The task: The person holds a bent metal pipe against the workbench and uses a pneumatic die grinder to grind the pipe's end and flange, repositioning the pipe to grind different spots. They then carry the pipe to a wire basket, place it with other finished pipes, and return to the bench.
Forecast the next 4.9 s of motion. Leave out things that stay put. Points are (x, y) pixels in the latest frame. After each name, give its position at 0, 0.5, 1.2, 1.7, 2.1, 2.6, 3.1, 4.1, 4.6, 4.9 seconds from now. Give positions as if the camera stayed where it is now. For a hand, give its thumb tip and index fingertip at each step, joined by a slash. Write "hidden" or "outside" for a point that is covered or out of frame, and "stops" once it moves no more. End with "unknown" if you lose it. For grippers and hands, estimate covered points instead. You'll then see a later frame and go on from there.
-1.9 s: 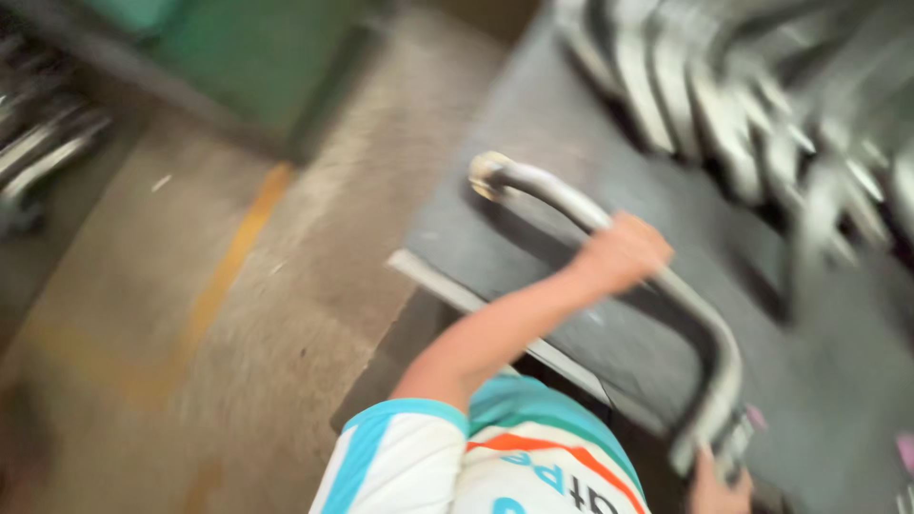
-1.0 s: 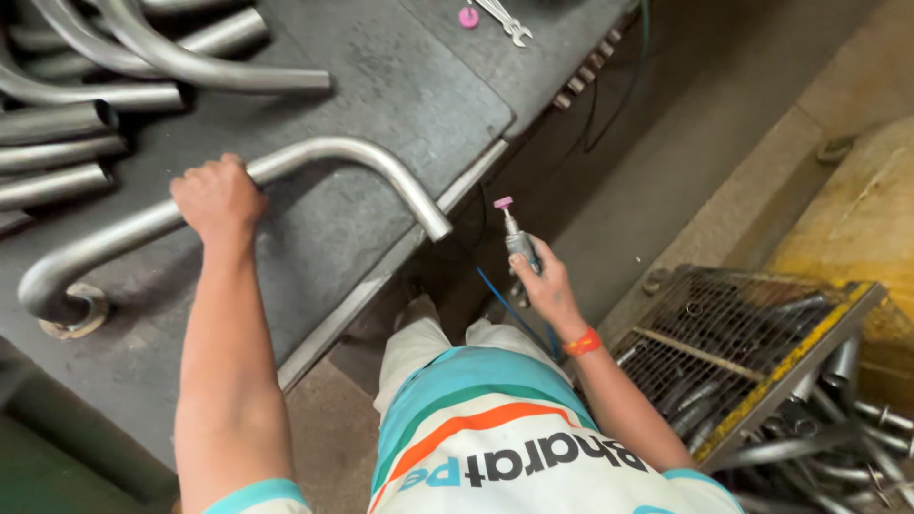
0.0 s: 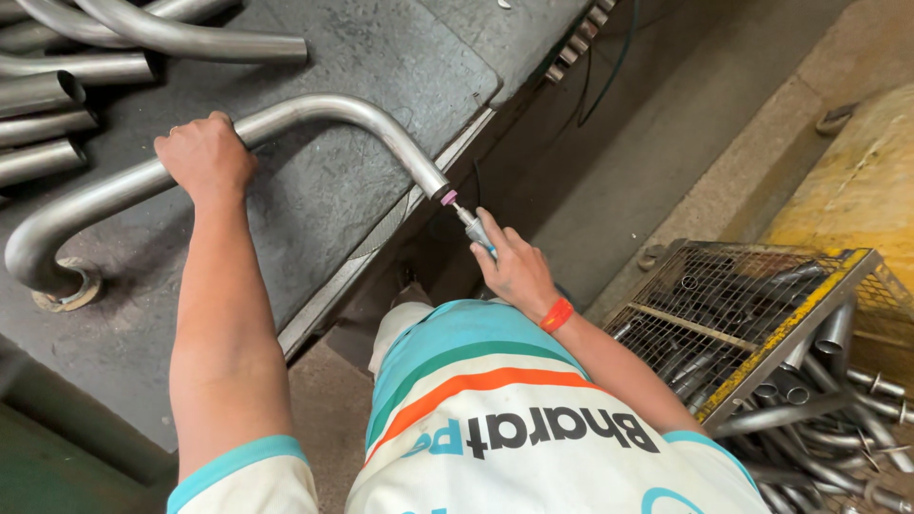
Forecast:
left hand: (224, 148)/(222, 140) (224, 150)/(222, 140) (224, 150)/(221, 141) (224, 152)/(221, 142) (226, 152)/(222, 141) (229, 155)/(222, 141) (229, 152)/(225, 139) (239, 160)/(226, 144) (229, 152)/(224, 141) (231, 154)/(224, 141)

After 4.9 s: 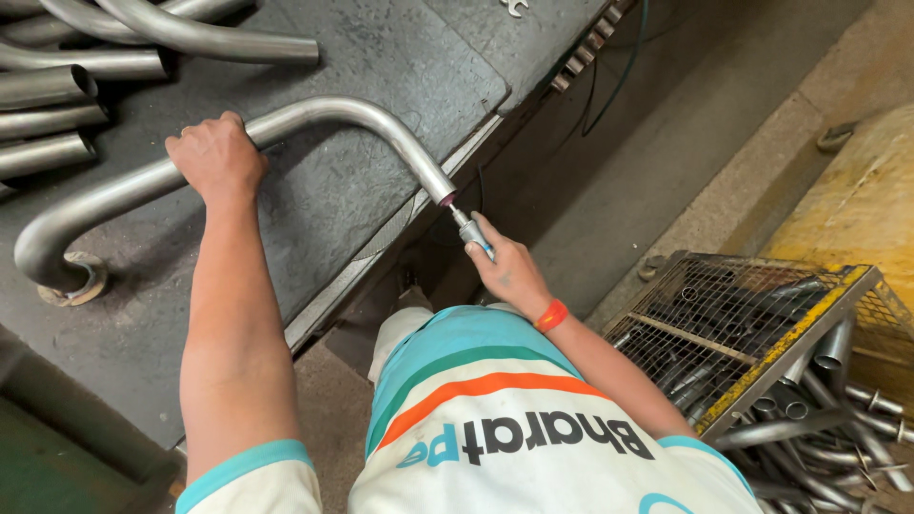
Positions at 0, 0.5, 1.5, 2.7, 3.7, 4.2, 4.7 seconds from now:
pneumatic die grinder with pink stone: (473, 234) (482, 242) (466, 242) (483, 225) (460, 244) (467, 240) (488, 223)
right hand: (472, 244)/(478, 208) (475, 257)/(484, 214) (468, 250)/(469, 219) (483, 234)/(487, 201) (464, 254)/(461, 219) (471, 247)/(472, 218) (488, 231)/(495, 199)

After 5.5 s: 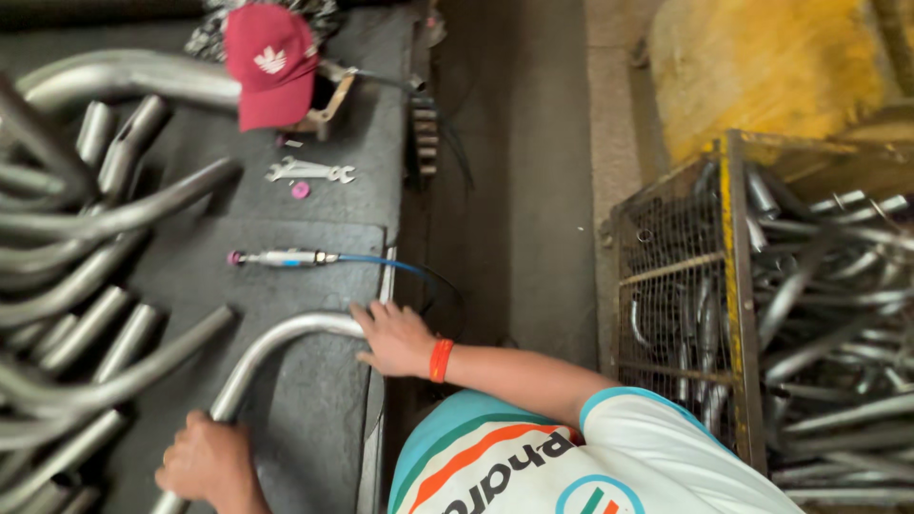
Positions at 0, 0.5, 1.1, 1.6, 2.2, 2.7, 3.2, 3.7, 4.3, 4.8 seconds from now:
bent steel pipe with flange: (221, 414) (300, 376) (406, 374) (583, 307) (906, 272) hidden hidden hidden hidden hidden
bent steel pipe with flange: (29, 395) (29, 395) (29, 395) (29, 395) (29, 395) (29, 395) (29, 395) (29, 395) outside outside
right hand: (363, 354)/(352, 302) (424, 368)/(422, 339) (539, 371)/(541, 343) (659, 429)/(655, 404) (826, 383)/(853, 394) (756, 297)/(801, 287) (462, 288)/(457, 252) (326, 272)/(309, 230) (326, 263)/(312, 233) (329, 257)/(319, 223)

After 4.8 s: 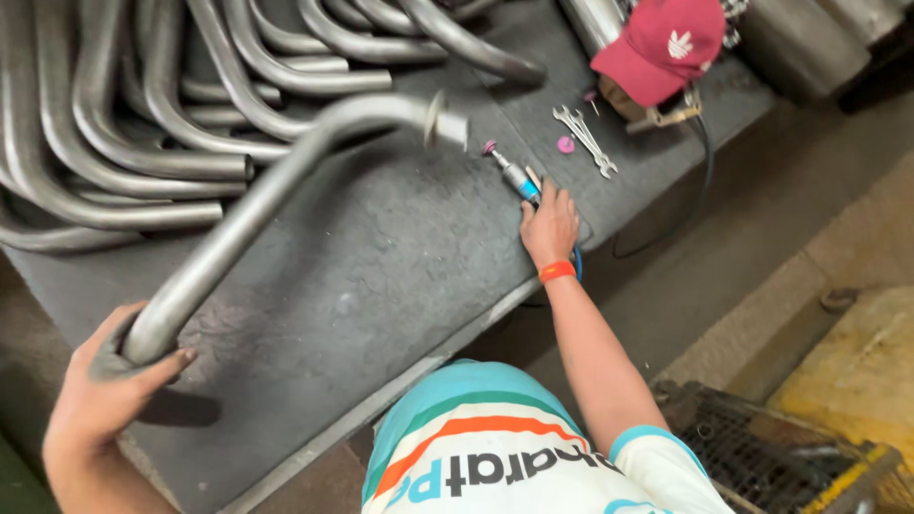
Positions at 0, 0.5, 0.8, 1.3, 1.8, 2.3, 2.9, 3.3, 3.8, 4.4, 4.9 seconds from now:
bent steel pipe with flange: (250, 214) (261, 246) (273, 251) (305, 248) stops
pneumatic die grinder with pink stone: (517, 177) (560, 287) (563, 335) (585, 352) (560, 353) (550, 344) stops
left hand: (191, 348)/(169, 308) (282, 283)/(229, 256) (257, 258)/(254, 258) (282, 257)/(287, 255) (277, 254)/(284, 251) (276, 259)/(286, 257) stops
right hand: (523, 207)/(546, 178) (555, 309)/(559, 291) (572, 328)/(555, 332) (571, 357)/(584, 322) (548, 360)/(561, 322) (539, 352)/(550, 312) stops

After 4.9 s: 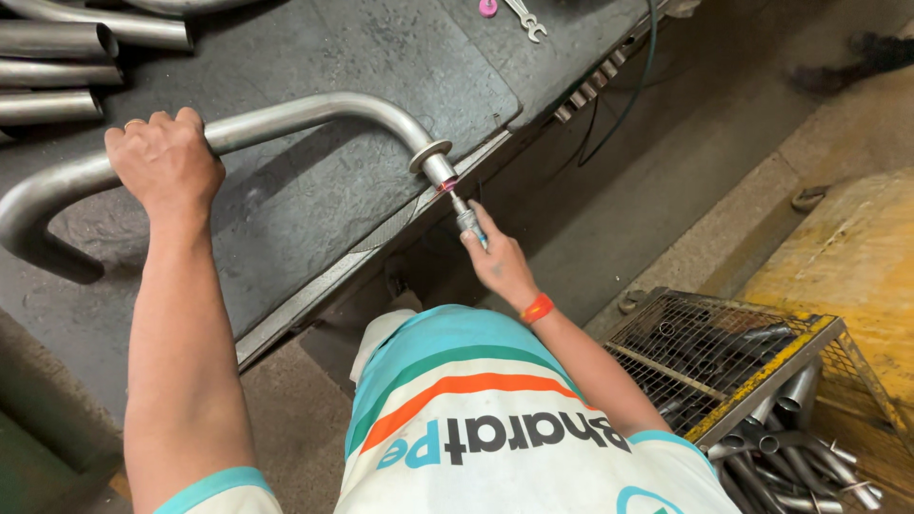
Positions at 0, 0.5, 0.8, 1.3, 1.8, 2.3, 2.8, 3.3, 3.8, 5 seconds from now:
pneumatic die grinder with pink stone: (468, 223) (467, 221) (473, 218) (469, 220) (468, 221) (474, 217) (471, 220) (476, 231) (460, 226) (481, 209)

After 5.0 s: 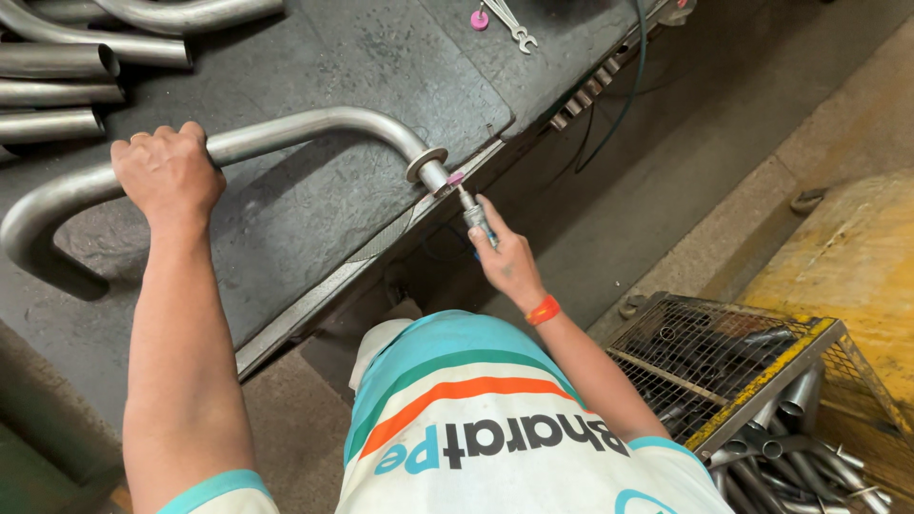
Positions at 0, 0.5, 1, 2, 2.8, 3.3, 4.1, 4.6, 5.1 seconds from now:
bent steel pipe with flange: (204, 151) (204, 151) (203, 153) (204, 152) (198, 147) (201, 139) (205, 127) (210, 132) (210, 137)
pneumatic die grinder with pink stone: (476, 217) (453, 234) (472, 223) (456, 233) (490, 229) (494, 233) (476, 235) (465, 226) (453, 204)
right hand: (474, 230)/(480, 196) (456, 248)/(458, 212) (469, 232)/(474, 203) (458, 247)/(459, 212) (478, 246)/(497, 242) (485, 246)/(495, 242) (470, 252)/(482, 232) (459, 240)/(471, 223) (449, 214)/(464, 203)

